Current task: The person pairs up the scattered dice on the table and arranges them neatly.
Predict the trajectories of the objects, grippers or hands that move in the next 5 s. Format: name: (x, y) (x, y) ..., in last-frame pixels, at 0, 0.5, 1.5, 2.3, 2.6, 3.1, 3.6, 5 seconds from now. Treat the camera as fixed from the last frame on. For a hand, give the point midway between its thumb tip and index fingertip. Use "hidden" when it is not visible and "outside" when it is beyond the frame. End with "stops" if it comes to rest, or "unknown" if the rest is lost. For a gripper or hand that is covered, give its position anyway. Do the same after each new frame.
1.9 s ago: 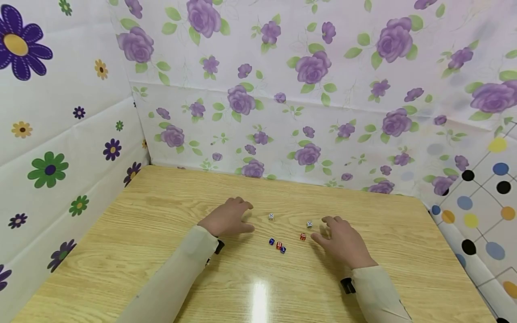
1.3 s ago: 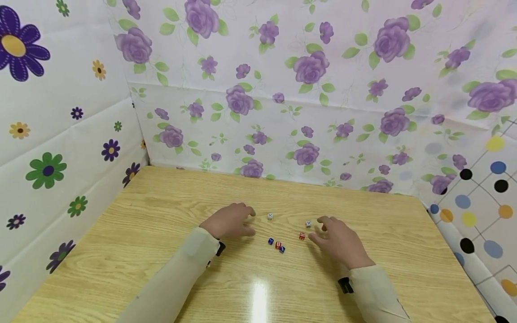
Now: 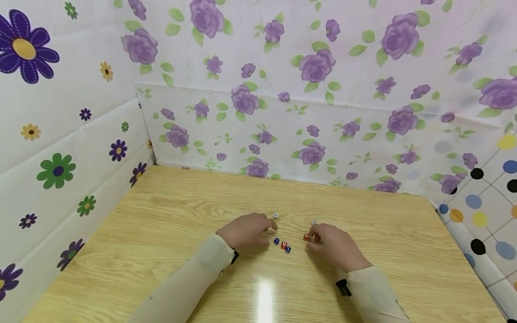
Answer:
blue die: (276, 240) (276, 240) (275, 246) (275, 248) (276, 249) (276, 251) (277, 254) (278, 262)
blue die: (288, 249) (288, 249) (288, 249) (291, 248) (292, 249) (293, 250) (297, 252) (301, 261)
left hand: (270, 236) (272, 239) (271, 245) (271, 248) (272, 248) (272, 250) (272, 253) (271, 261)
right hand: (305, 240) (293, 242) (283, 250) (286, 249) (287, 249) (289, 250) (293, 251) (297, 262)

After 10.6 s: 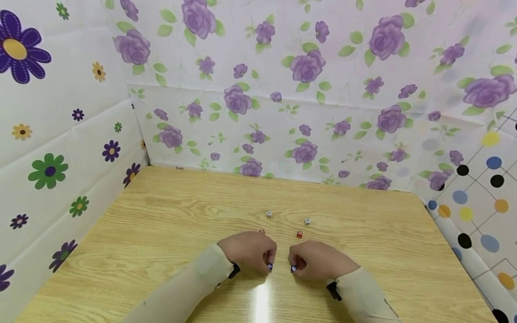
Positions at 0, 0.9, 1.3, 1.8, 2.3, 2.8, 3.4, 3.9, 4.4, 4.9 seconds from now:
blue die: (293, 268) (292, 269) (290, 269) (289, 268) (286, 269) (283, 271) stops
left hand: (262, 263) (263, 264) (265, 266) (266, 265) (267, 267) (269, 269) (267, 264) (261, 225) (257, 224) (257, 234)
right hand: (292, 265) (290, 267) (288, 268) (287, 267) (283, 267) (281, 269) (285, 265) (297, 231) (300, 231) (298, 235)

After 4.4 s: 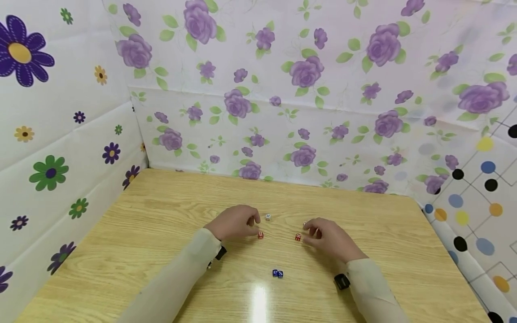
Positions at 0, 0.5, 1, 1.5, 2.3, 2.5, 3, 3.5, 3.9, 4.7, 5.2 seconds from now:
red die: (260, 235) (260, 235) (261, 234) (261, 230) (266, 224) (268, 222) (267, 221) (266, 222) (268, 223) (271, 228) (271, 231)
left hand: (256, 226) (256, 236) (256, 234) (257, 231) (263, 225) (265, 224) (265, 223) (264, 223) (265, 224) (267, 228) (268, 231)
right hand: (299, 233) (297, 237) (294, 238) (296, 235) (296, 232) (296, 231) (297, 230) (297, 231) (296, 231) (290, 234) (289, 236)

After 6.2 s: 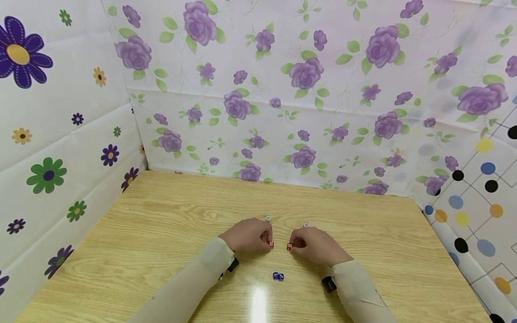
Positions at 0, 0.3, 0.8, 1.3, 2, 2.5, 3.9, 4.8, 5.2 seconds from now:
left hand: (266, 244) (265, 243) (267, 244) (270, 245) (272, 245) (271, 245) (267, 240) (264, 219) (264, 218)
right hand: (288, 247) (288, 247) (285, 248) (283, 247) (282, 248) (282, 247) (287, 245) (297, 228) (299, 228)

